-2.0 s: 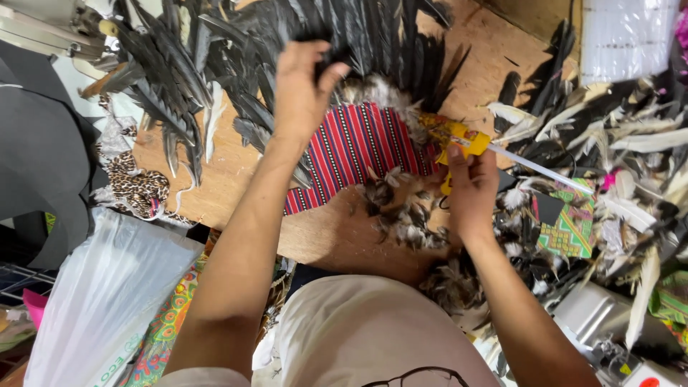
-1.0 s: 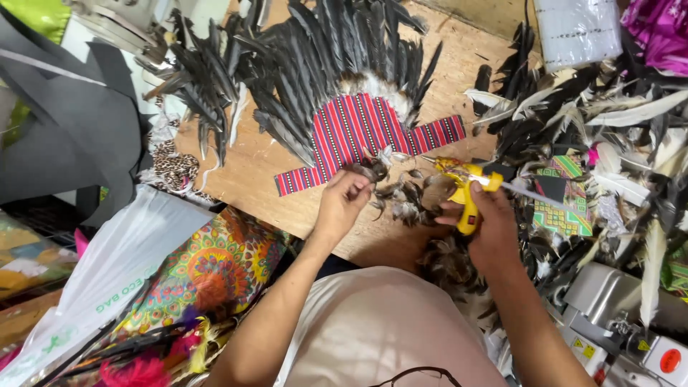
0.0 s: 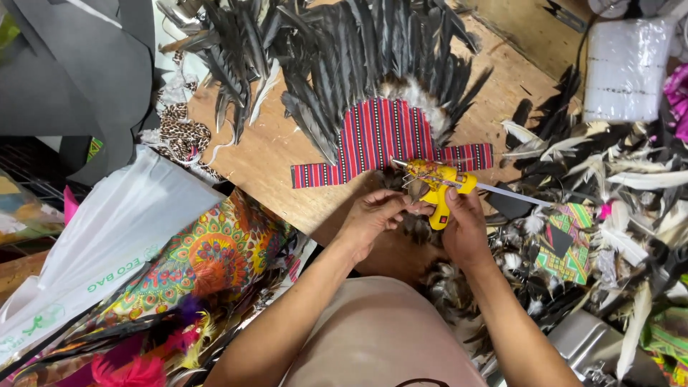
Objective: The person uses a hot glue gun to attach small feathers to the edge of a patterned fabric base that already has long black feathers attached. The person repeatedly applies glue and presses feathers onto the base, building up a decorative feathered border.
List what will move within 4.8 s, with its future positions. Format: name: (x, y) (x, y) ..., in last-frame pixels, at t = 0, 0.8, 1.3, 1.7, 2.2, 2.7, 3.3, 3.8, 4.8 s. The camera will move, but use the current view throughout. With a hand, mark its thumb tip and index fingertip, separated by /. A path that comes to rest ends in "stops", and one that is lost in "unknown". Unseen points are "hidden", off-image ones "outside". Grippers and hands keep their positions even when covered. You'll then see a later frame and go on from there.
yellow hot glue gun: (443, 183) (411, 89) (423, 88) (442, 100) (448, 103) (452, 113) (502, 159) (539, 240) (549, 282)
small brown and white feather: (414, 206) (351, 120) (376, 88) (381, 87) (380, 87) (378, 88) hidden hidden hidden
left hand: (408, 199)/(406, 198) (358, 110)/(356, 110) (380, 81)/(378, 79) (380, 86)/(377, 81) (382, 94)/(382, 81) (384, 89)/(377, 85) (347, 66)/(347, 65) (384, 221)/(376, 219) (401, 229)/(410, 214)
right hand: (456, 191)/(448, 171) (406, 94)/(413, 100) (421, 93)/(423, 103) (441, 104)/(440, 112) (444, 111)/(446, 124) (447, 120)/(449, 133) (505, 165)/(500, 165) (539, 245)/(530, 247) (551, 294)/(544, 287)

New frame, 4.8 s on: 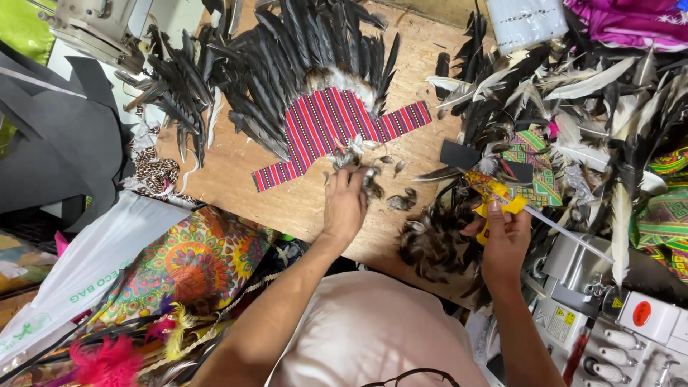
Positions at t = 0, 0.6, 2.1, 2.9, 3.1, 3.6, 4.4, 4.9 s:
yellow hot glue gun: (496, 195) (472, 194) (401, 142) (398, 142) (398, 147) (405, 163) (427, 168) (424, 154)
small brown and white feather: hidden (402, 190) (366, 174) (359, 161) (365, 173) (377, 187) (395, 197) (385, 185)
left hand: (362, 196)/(366, 180) (395, 193)/(392, 193) (363, 166)/(365, 166) (354, 159)/(357, 157) (368, 180)/(368, 177) (378, 184)/(375, 180) (389, 190)/(388, 184) (390, 201)/(378, 165)
right hand: (499, 204)/(496, 203) (481, 200)/(473, 196) (408, 141)/(407, 142) (408, 137)/(393, 143) (405, 145)/(395, 150) (414, 164)/(411, 157) (438, 172)/(432, 168) (436, 156)/(424, 161)

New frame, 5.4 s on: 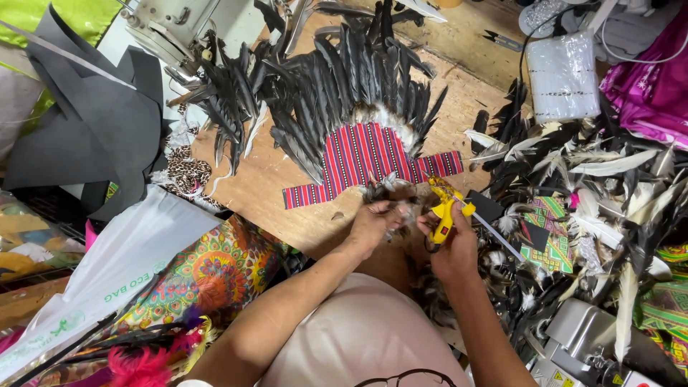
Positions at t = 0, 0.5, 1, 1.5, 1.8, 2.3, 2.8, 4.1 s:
yellow hot glue gun: (446, 201) (443, 188) (440, 186) (461, 201) (438, 182) (428, 184) (460, 183) (369, 113)
small brown and white feather: (404, 213) (402, 199) (402, 199) (379, 192) (382, 195) (394, 205) (391, 204) (335, 116)
left hand: (408, 204)/(405, 207) (408, 196)/(403, 191) (409, 197)/(405, 193) (380, 195)/(379, 189) (387, 201)/(380, 187) (389, 209)/(388, 174) (384, 212)/(385, 189) (338, 110)/(335, 110)
right hand: (459, 204)/(449, 205) (454, 184)/(435, 183) (445, 192)/(445, 186) (465, 207)/(463, 203) (445, 190)/(439, 182) (434, 188)/(429, 181) (470, 188)/(462, 175) (358, 114)/(371, 120)

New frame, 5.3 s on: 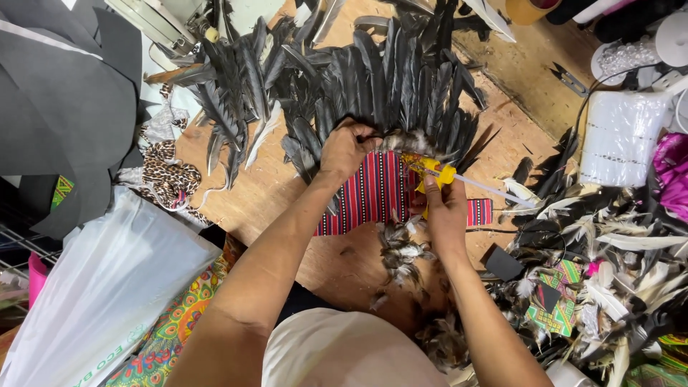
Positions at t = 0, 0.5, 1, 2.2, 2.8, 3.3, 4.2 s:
yellow hot glue gun: (433, 172) (455, 186) (490, 220) (481, 219) (447, 186) (405, 156) (429, 177)
small brown and white feather: hidden hidden hidden (427, 234) (376, 208) (352, 153) (369, 144)
small brown and white feather: hidden hidden hidden hidden (384, 221) (367, 186) (367, 186)
left hand: (380, 143)/(375, 135) (380, 144)/(379, 137) (405, 211)/(396, 207) (433, 244)/(436, 219) (378, 200)/(381, 196) (351, 152)/(352, 148) (367, 147)/(368, 140)
right hand: (431, 175)/(432, 180) (456, 195)/(454, 196) (492, 223)/(486, 228) (490, 232)/(481, 217) (453, 191)/(447, 188) (401, 163)/(408, 168) (424, 184)/(425, 187)

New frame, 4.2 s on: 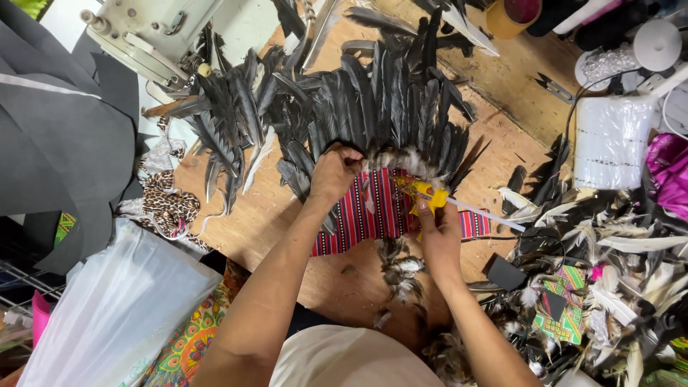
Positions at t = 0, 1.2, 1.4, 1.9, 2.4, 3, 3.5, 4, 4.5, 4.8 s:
yellow hot glue gun: (426, 192) (457, 211) (452, 216) (484, 242) (494, 255) (472, 250) (407, 188) (395, 178) (413, 192) (427, 207)
small brown and white feather: (369, 202) (396, 217) (414, 238) (415, 251) (436, 273) (409, 250) (348, 177) (357, 165) stops
left hand: (363, 164)/(364, 158) (388, 230)/(390, 217) (405, 247)/(404, 237) (404, 259)/(404, 248) (431, 269)/(430, 252) (405, 242)/(406, 240) (352, 173)/(349, 169) (357, 160)/(357, 159) (361, 162)/(358, 158) (362, 168)/(358, 161)
right hand: (421, 199)/(422, 202) (468, 222)/(460, 208) (464, 228)/(452, 216) (498, 252)/(479, 242) (515, 262)/(482, 248) (485, 260)/(463, 254) (404, 193)/(407, 199) (388, 185)/(396, 193) (412, 195)/(412, 204) (425, 213)/(423, 218)

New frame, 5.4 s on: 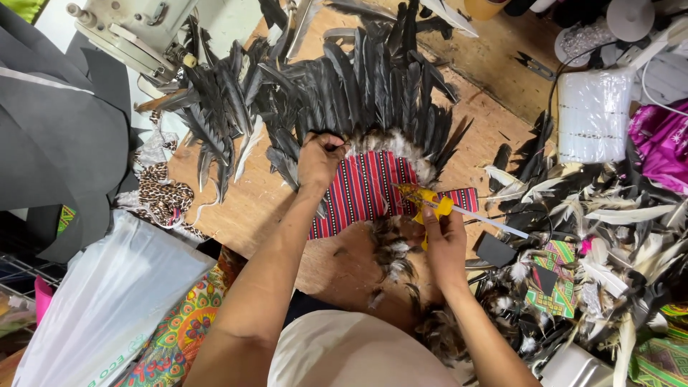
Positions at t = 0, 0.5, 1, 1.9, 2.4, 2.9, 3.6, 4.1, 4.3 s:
yellow hot glue gun: (430, 201) (449, 216) (492, 247) (449, 226) (434, 224) (421, 201) (381, 158) (376, 152) (375, 154)
small brown and white feather: hidden hidden hidden (401, 241) (395, 230) (383, 243) (327, 172) (332, 161) (336, 159)
left hand: (350, 150)/(343, 146) (349, 152)/(339, 144) (362, 204)/(360, 221) (406, 239)/(398, 229) (396, 226)/(391, 220) (388, 240)/(385, 236) (321, 169)/(313, 160) (331, 154)/(329, 152) (337, 150)/(334, 148)
right hand: (429, 211)/(428, 211) (449, 224)/(446, 228) (493, 252)/(484, 256) (463, 232)/(448, 222) (443, 231)/(436, 221) (429, 212)/(420, 195) (381, 163)/(386, 167) (370, 159)/(378, 167) (372, 159)/(380, 166)

